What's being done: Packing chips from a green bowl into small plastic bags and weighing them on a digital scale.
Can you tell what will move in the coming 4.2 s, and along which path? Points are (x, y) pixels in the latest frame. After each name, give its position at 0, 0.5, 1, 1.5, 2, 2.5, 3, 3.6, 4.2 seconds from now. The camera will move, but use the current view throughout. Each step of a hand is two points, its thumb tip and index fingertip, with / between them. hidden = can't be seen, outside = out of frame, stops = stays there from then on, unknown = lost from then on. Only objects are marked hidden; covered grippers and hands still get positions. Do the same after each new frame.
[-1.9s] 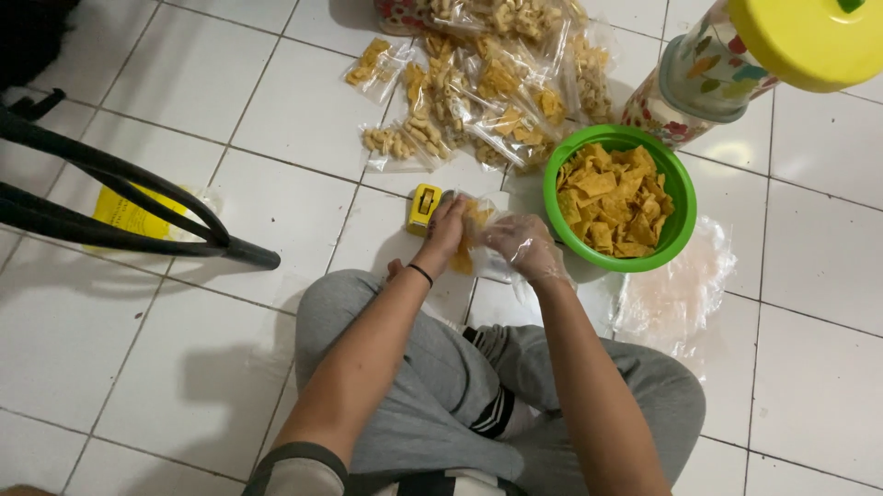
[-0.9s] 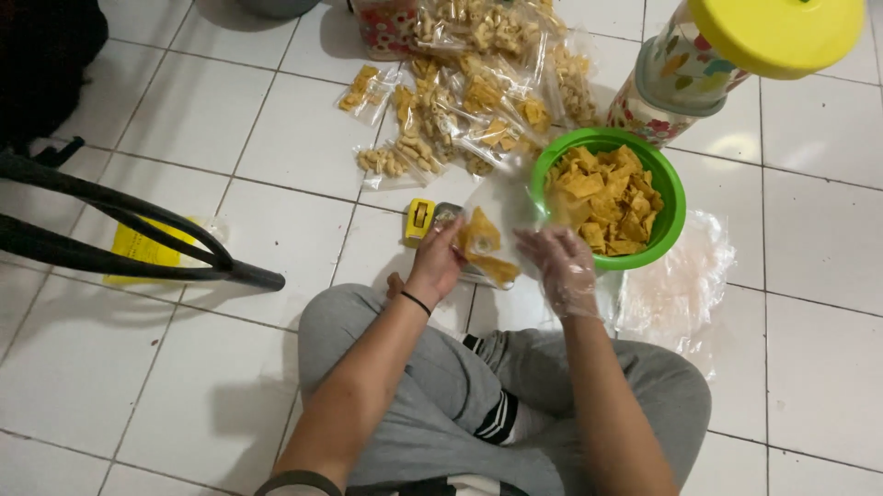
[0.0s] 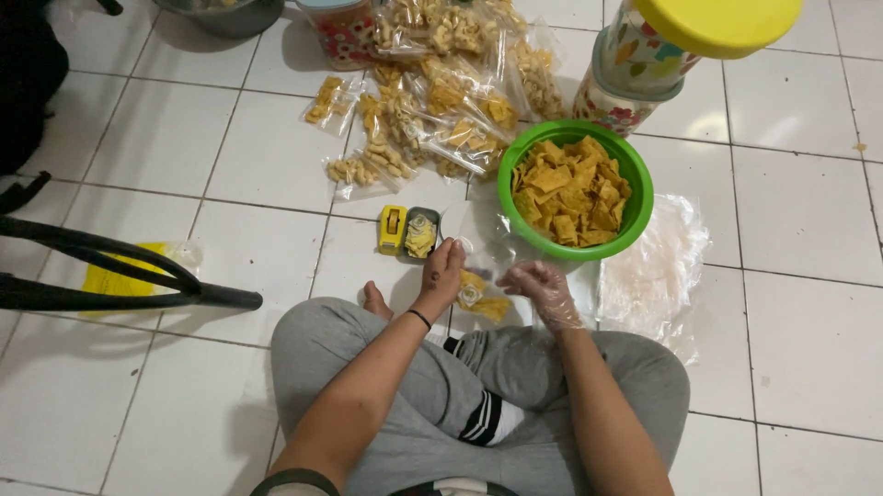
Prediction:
small clear plastic bag of chips: (486, 287) (495, 282) (497, 285) (499, 281) (504, 284) (492, 277) (490, 280) (491, 269) (494, 272)
left hand: (457, 240)/(463, 259) (462, 244)/(472, 259) (470, 244)/(472, 261) (466, 239)/(467, 265) (486, 258)/(486, 258) (470, 249)/(479, 246) (465, 250)/(473, 250) (479, 264)/(477, 238) (465, 248)/(470, 244)
right hand: (515, 269)/(516, 267) (530, 262)/(529, 270) (535, 253)/(528, 266) (540, 252)/(538, 265) (538, 251)/(538, 262) (529, 260)/(528, 253) (534, 267)/(531, 259) (519, 267)/(529, 241) (529, 259)/(535, 256)

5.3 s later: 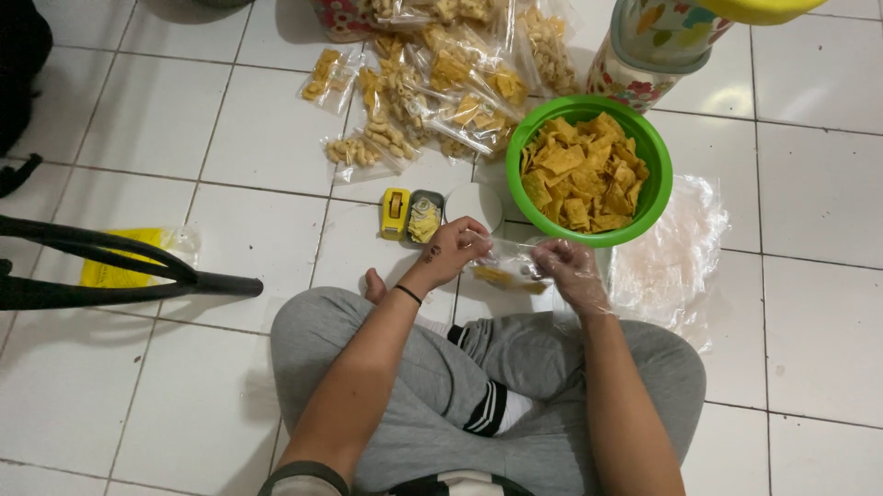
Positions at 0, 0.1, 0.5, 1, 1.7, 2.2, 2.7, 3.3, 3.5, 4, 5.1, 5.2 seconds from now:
small clear plastic bag of chips: (506, 269) (506, 263) (501, 258) (498, 259) (496, 265) (500, 264) (502, 268) (502, 269) (498, 269) (496, 276) (489, 289) (489, 288)
left hand: (485, 241)/(491, 239) (484, 244)/(489, 240) (477, 231)/(484, 229) (466, 234)/(480, 231) (474, 235)/(476, 229) (469, 243)/(476, 232) (473, 243)/(473, 234) (468, 247)/(476, 237) (471, 246)/(475, 236) (467, 245)/(475, 238) (485, 269)/(486, 265) (485, 269)/(485, 266)
right hand: (532, 251)/(535, 250) (536, 253)/(537, 251) (533, 257)/(537, 247) (548, 251)/(545, 241) (535, 250)/(534, 249) (541, 259)/(540, 246) (536, 252)/(537, 247) (535, 261)/(541, 250) (532, 256)/(534, 245) (529, 256)/(530, 248) (505, 278)/(500, 270) (504, 278)/(500, 270)

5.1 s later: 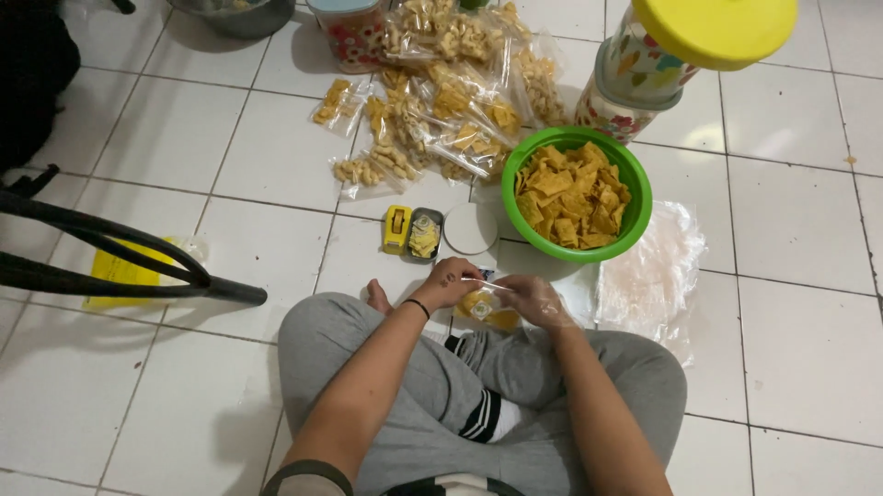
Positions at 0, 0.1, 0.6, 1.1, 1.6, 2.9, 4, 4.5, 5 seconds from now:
small clear plastic bag of chips: (484, 304) (485, 304) (473, 292) (445, 215) (402, 186) (380, 203) stops
yellow tape dispenser: (396, 227) (396, 227) (396, 227) (393, 231) (391, 229) (376, 226) (371, 232) stops
left hand: (481, 285)/(481, 282) (480, 285)/(481, 283) (440, 263)/(439, 264) (408, 259)/(389, 242) (398, 253)/(392, 252) (368, 226)/(371, 231) (361, 225)/(367, 227) (354, 223)/(362, 226) (351, 234)/(355, 232)
right hand: (500, 294)/(496, 287) (499, 294)/(495, 286) (493, 286)/(490, 284) (454, 219)/(445, 213) (418, 200)/(410, 197) (381, 229)/(389, 221) (384, 235)/(388, 228) (383, 234)/(386, 227) (377, 230)/(391, 213)

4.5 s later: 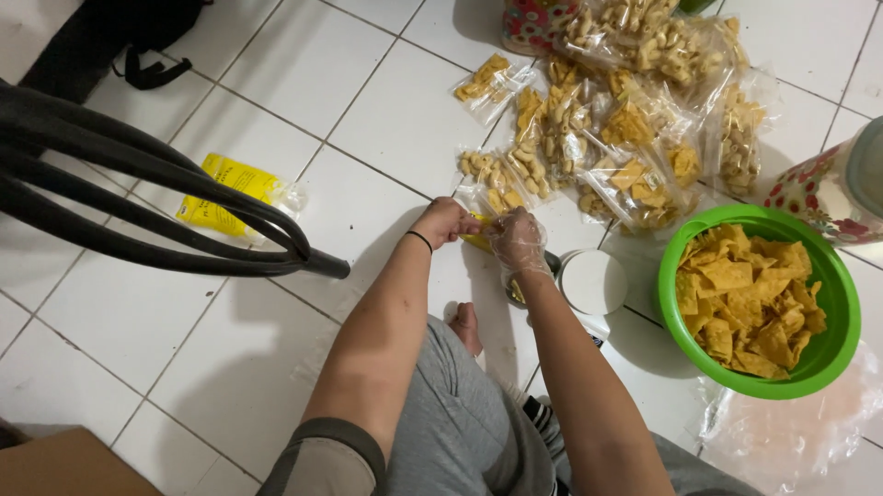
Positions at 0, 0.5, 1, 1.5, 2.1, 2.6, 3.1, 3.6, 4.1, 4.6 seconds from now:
small clear plastic bag of chips: (499, 198) (500, 198) (502, 193) (558, 211) (628, 354) (618, 357) (617, 359) (622, 362) stops
left hand: (462, 215)/(470, 219) (451, 219)/(456, 217) (466, 207)/(471, 206) (483, 179)/(491, 177) (616, 325)/(617, 317) (621, 345)/(619, 338) stops
right hand: (490, 234)/(495, 227) (485, 230)/(506, 215) (485, 223)/(501, 211) (568, 234)/(578, 224) (645, 358)/(653, 347) (631, 360)/(643, 342) (626, 363)/(641, 349) (635, 365)/(648, 351) stops

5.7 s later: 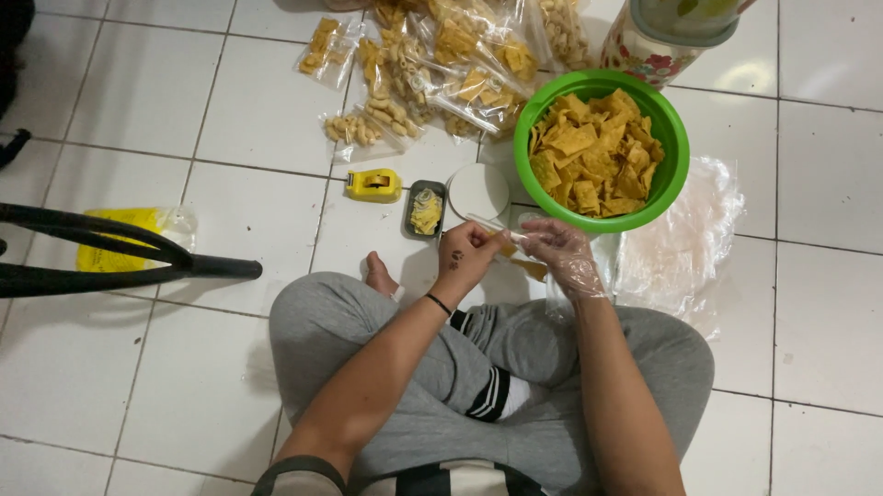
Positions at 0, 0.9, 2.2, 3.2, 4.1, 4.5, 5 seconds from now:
small clear plastic bag of chips: (513, 254) (514, 254) (507, 256) (491, 273) (493, 276) (498, 273) (486, 263)
left hand: (505, 236)/(490, 246) (509, 244)/(496, 261) (501, 234)/(500, 228) (492, 244)/(495, 244) (492, 251)/(491, 248) (481, 238)/(484, 240) (470, 226)/(475, 228)
right hand: (524, 242)/(528, 223) (522, 248)/(523, 227) (523, 243)/(535, 232) (507, 257)/(508, 257) (513, 259)/(512, 260) (518, 255)/(516, 256) (522, 249)/(522, 248)

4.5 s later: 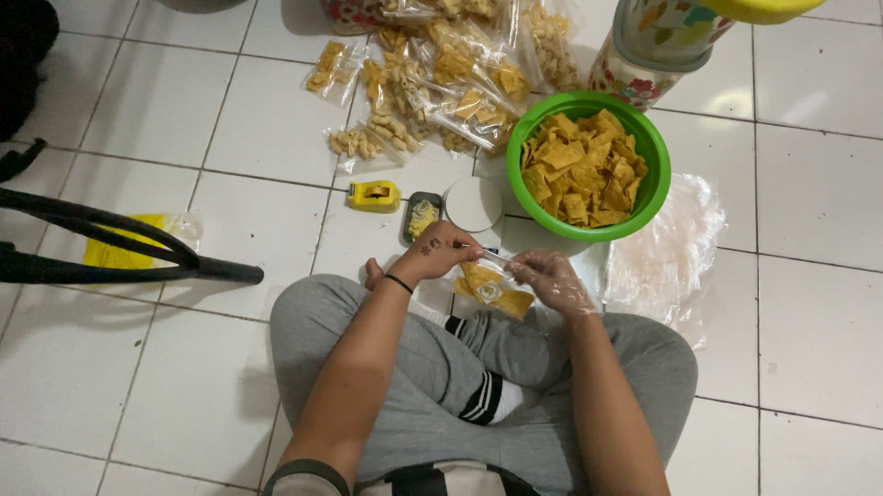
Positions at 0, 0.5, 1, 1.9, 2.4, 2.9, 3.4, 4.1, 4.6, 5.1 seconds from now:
small clear plastic bag of chips: (493, 285) (481, 277) (481, 267) (469, 76) (483, 87) stops
yellow tape dispenser: (374, 196) (374, 196) (374, 196) (374, 196) (374, 196) (374, 196) (357, 203) (375, 200) (395, 210) (409, 217)
left hand: (476, 252)/(479, 255) (466, 241)/(471, 242) (474, 237)/(479, 240) (437, 181)/(429, 161) (441, 184)/(434, 174) (462, 210)/(457, 201) (411, 221)/(404, 202) (389, 214)/(368, 196) (414, 219)/(388, 206) (616, 269)/(602, 281)
right hand: (512, 270)/(510, 270) (515, 264)/(515, 263) (513, 265)/(516, 256) (494, 94)/(501, 107) (496, 125)/(502, 124) (593, 220)/(595, 213) (630, 295)/(658, 253) (643, 322)/(639, 271) (642, 292)/(649, 281) (660, 291)/(665, 280)

